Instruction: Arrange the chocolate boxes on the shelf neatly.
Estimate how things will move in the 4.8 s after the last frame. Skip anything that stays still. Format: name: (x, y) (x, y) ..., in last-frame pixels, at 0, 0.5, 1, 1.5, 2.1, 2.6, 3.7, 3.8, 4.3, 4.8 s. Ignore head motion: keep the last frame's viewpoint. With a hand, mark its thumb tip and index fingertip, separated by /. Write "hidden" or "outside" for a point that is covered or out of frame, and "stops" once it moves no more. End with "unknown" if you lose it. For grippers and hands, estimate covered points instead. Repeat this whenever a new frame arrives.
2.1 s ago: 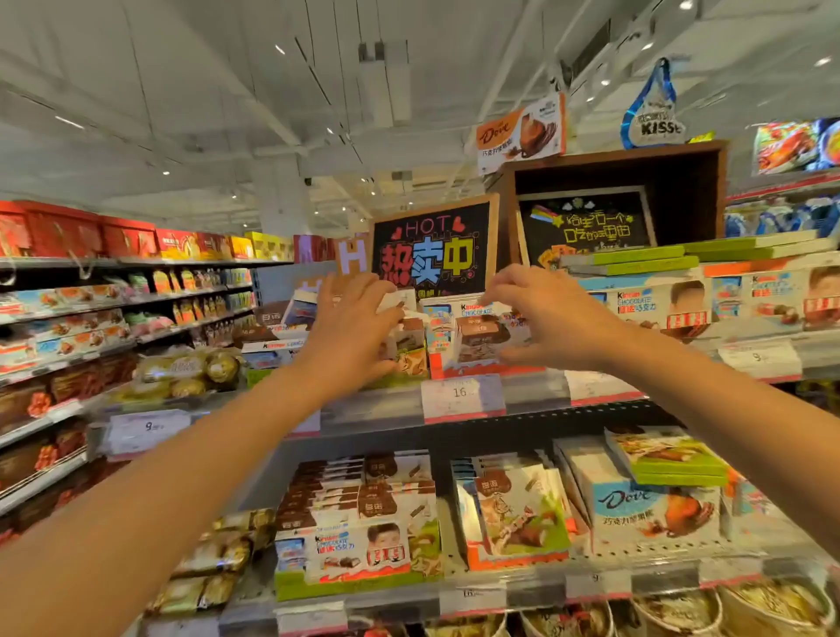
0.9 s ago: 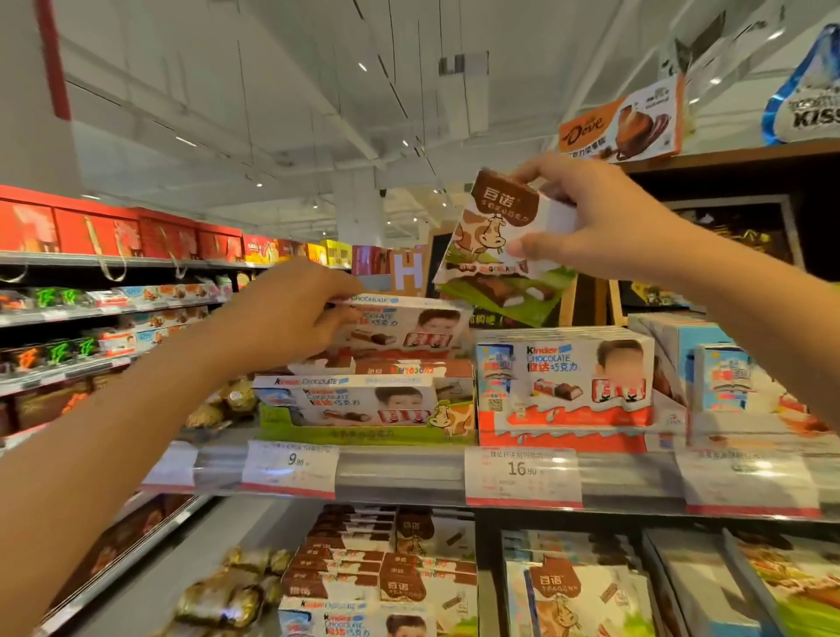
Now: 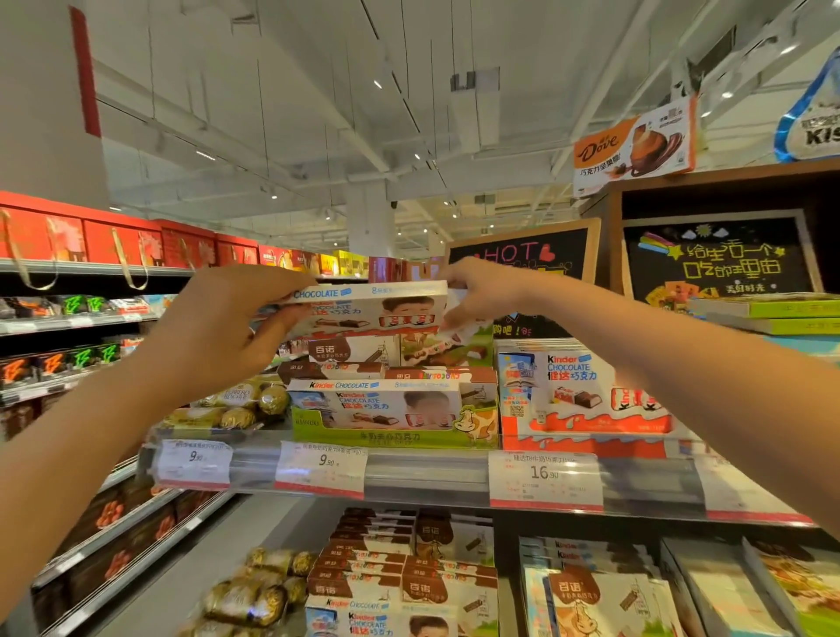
brown, white and green cow-print chocolate box: (449, 336) (443, 343) (452, 333) (462, 323) stops
white and red Kinder chocolate box: (367, 311) (399, 297) (510, 301) (615, 352) (591, 375) (592, 379) (584, 388) stops
white and red Kinder chocolate box: (374, 405) (374, 405) (374, 405) (374, 405) (374, 405) (374, 405) (373, 401) (374, 399) (441, 327) (612, 321)
left hand: (313, 311)/(322, 289) (353, 293)/(357, 283) (469, 289)/(483, 267) (476, 412)/(473, 344) (469, 398)/(474, 330) (470, 397)/(477, 341) (334, 412)/(345, 360) (340, 406)/(347, 360) (367, 405)/(378, 355) (463, 391)/(481, 328)
right hand: (435, 329)/(420, 297) (445, 301)/(427, 288) (495, 283)/(461, 260) (617, 320)/(595, 313) (600, 354)/(579, 338) (597, 360)/(572, 349) (400, 394)/(409, 366) (400, 395)/(411, 374) (468, 279)/(466, 269) (648, 275)/(648, 275)

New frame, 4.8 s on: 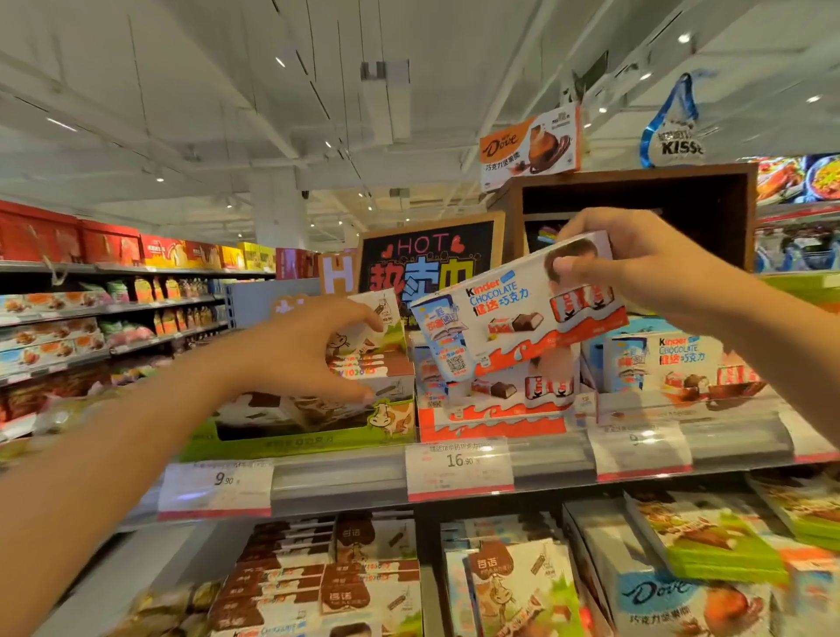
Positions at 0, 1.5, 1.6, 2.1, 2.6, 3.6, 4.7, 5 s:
white and red Kinder chocolate box: (518, 307) (499, 380) stops
pair of green and white chocolate boxes: (678, 297) (678, 297) (678, 297) (678, 297) (668, 296) (670, 262) (323, 272) (244, 302)
stack of green and white chocolate boxes: (803, 286) (803, 286) (803, 286) (803, 286) outside outside (599, 215) (363, 258)
left hand: (379, 385)/(395, 319) (443, 352)/(447, 351) (443, 354)/(451, 345) (618, 303)/(594, 289) (730, 303)/(672, 283) (690, 316)/(652, 213) (343, 353)/(309, 206) (243, 378)/(230, 240)
right hand: (547, 262)/(547, 262) (537, 352)/(536, 338) (535, 346)/(531, 336) (757, 237)/(741, 224) (788, 271)/(838, 290) (781, 231)/(780, 232) (503, 217)/(512, 203) (390, 254)/(407, 225)

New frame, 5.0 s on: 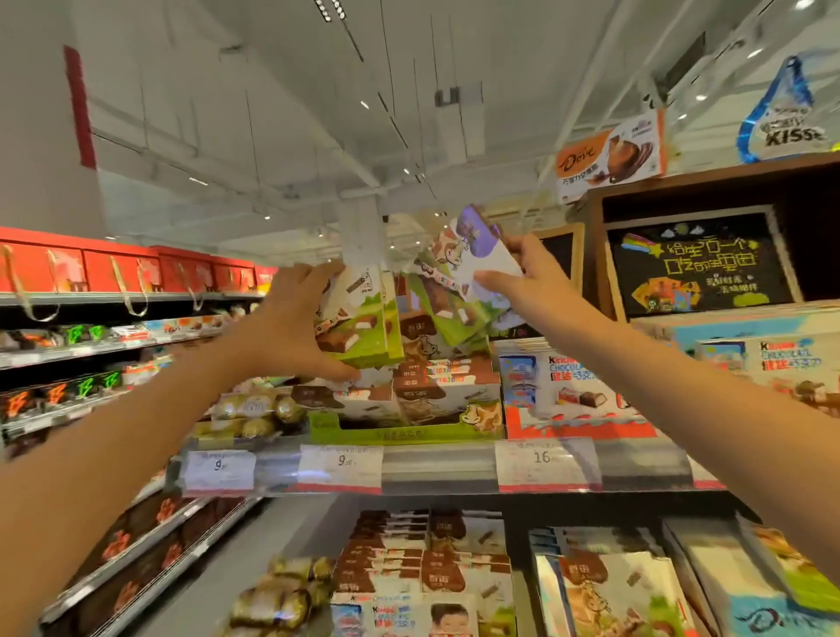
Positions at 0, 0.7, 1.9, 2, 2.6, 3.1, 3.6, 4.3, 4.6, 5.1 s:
pair of green and white chocolate boxes: (358, 317) (345, 321) (346, 326) (344, 327) (345, 326) (301, 347) (310, 353) (326, 350) (331, 376) (340, 385)
stack of green and white chocolate boxes: (462, 278) (406, 312) (408, 339) (403, 340) (348, 344) (348, 344) (348, 344) (374, 346) (383, 346) (395, 347)
left hand: (361, 376)/(346, 268) (368, 372)/(327, 276) (373, 377)/(334, 279) (367, 376)/(334, 280) (368, 374)/(333, 275) (327, 414)/(296, 292) (323, 387)/(322, 306) (337, 384)/(344, 302) (346, 398)/(359, 340) (382, 383)/(392, 333)
right hand: (476, 272)/(489, 245) (441, 304)/(430, 264) (448, 321)/(426, 280) (444, 326)/(420, 289) (343, 316)/(346, 251) (329, 336)/(330, 289) (328, 348)/(336, 316) (358, 329)/(336, 308) (353, 341)/(360, 353) (438, 376)/(426, 327)

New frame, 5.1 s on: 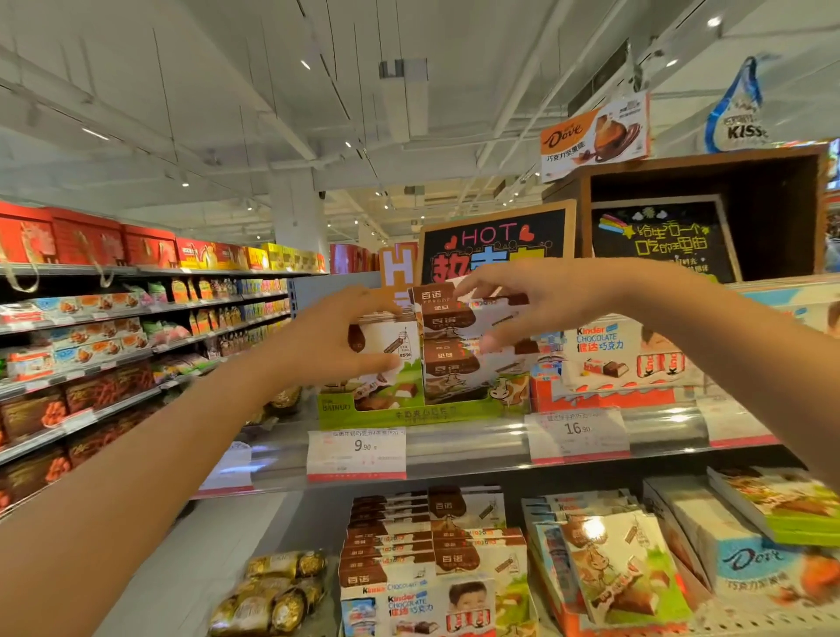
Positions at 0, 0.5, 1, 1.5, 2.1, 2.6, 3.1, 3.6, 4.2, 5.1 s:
white and red Kinder chocolate box: (794, 313) (794, 313) (794, 313) (794, 313) (794, 313) (794, 313) (804, 317) (819, 240) (631, 379) (615, 399)
white and red Kinder chocolate box: hidden hidden outside outside outside outside outside outside (795, 218) (669, 208)
left hand: (404, 359)/(412, 304) (426, 367)/(435, 269) (447, 373)/(447, 287) (447, 381)/(456, 291) (647, 307)/(626, 273) (823, 328)/(800, 299) (817, 308)/(789, 290) (828, 220)/(834, 217) (656, 367)/(637, 351) (631, 383)/(634, 372)
right hand: (476, 349)/(449, 297) (465, 284)/(452, 275) (470, 299)/(449, 279) (478, 321)/(458, 289) (724, 275)/(706, 250) outside outside outside (785, 177)/(802, 159) (672, 177)/(690, 167)

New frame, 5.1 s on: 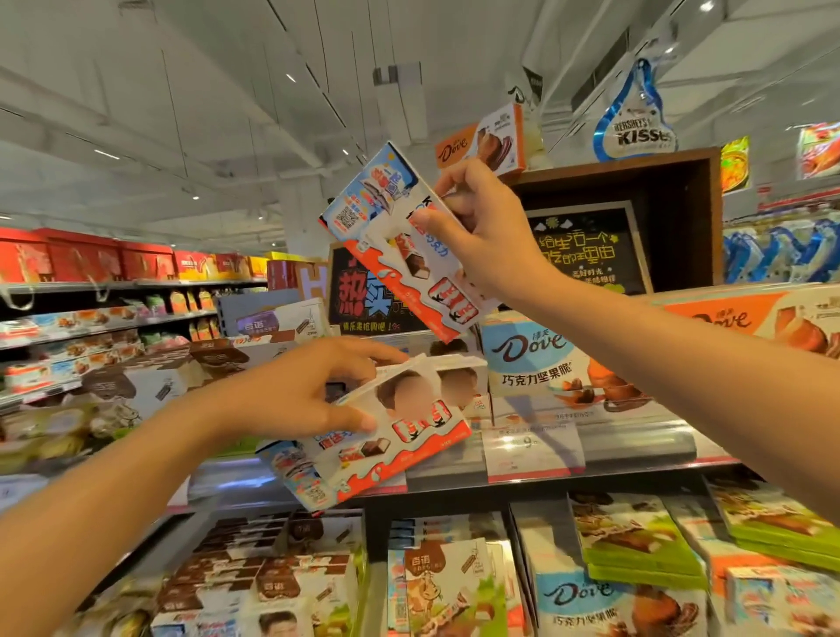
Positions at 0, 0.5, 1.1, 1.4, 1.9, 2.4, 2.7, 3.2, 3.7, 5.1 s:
white and red Kinder chocolate box: (450, 384) (450, 384) (450, 384) (450, 384) (450, 384) (450, 384) (406, 393) stops
white and red Kinder chocolate box: (367, 436) (370, 433) (371, 429) (370, 428) (391, 407) (461, 275) (455, 281) (423, 306) (407, 330) (414, 348)
white and red Kinder chocolate box: (409, 243) (394, 343) (405, 344) (409, 348) (391, 351) (367, 355) (367, 355) hidden hidden hidden
left hand: (383, 420)/(398, 407) (383, 421)/(407, 404) (384, 418)/(397, 410) (387, 419)/(400, 409) (395, 394)/(399, 385) (381, 403)/(359, 350) (361, 387)/(360, 354) (363, 394)/(357, 353) (366, 399)/(365, 298) (375, 393)/(373, 331)
right hand: (413, 211)/(434, 199) (382, 341)/(359, 326) (453, 332)/(432, 320) (451, 339)/(428, 334) (406, 382)/(378, 335) (500, 242)/(490, 197) (497, 241)/(495, 205) (458, 289)/(448, 245) (430, 325)/(448, 288) (458, 325)/(444, 310)

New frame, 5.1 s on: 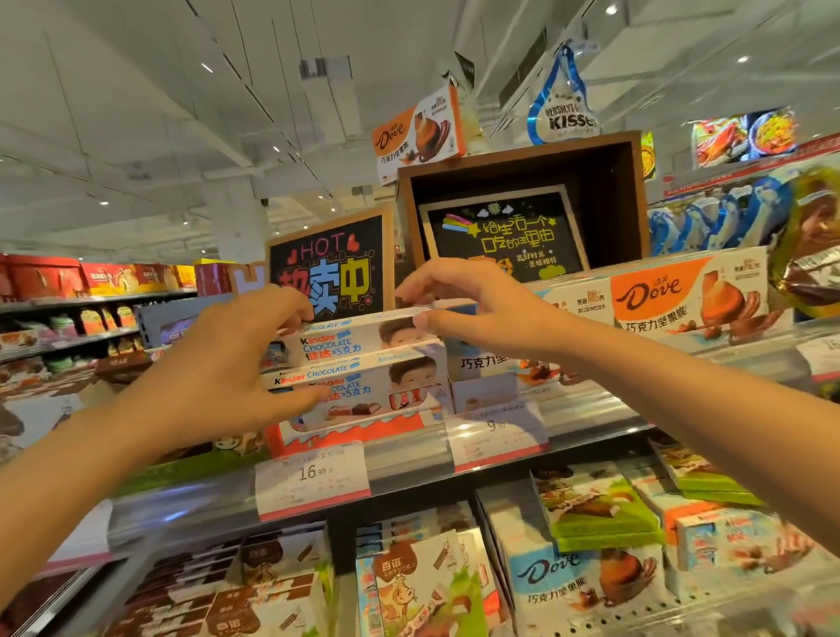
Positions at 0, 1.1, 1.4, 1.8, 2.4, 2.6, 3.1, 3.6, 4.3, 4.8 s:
white and red Kinder chocolate box: (361, 393) (384, 386) (384, 386) (384, 386) (384, 386) (384, 386) (384, 386) (384, 386) hidden hidden
white and red Kinder chocolate box: (367, 338) (413, 327) (413, 327) (413, 327) (413, 327) (413, 327) (413, 327) hidden hidden hidden
blue and white Dove box: (538, 335) (528, 330) (534, 303) (479, 204) (376, 253) (383, 258) (506, 288) (661, 252) (702, 272) (677, 306)
orange and white Dove box: (689, 299) (760, 286) (786, 232) (739, 220) (565, 282) (552, 303) (542, 329) stops
left hand: (329, 393)/(320, 325) (566, 330)/(545, 292) (562, 290)/(541, 254) (505, 186)/(478, 141) (426, 229)/(394, 184) (434, 234)/(403, 189) (568, 264)/(528, 229) (640, 236)/(609, 229) (600, 315)/(560, 287) (574, 315)/(558, 290)
right hand: (413, 312)/(396, 297) (674, 299)/(651, 267) (680, 243)/(670, 212) (642, 228)/(629, 201) (501, 281)/(500, 256) (500, 303)/(502, 273) (576, 229)/(525, 183) (697, 214)/(661, 200) (682, 255)/(654, 235) (654, 242)/(622, 246)

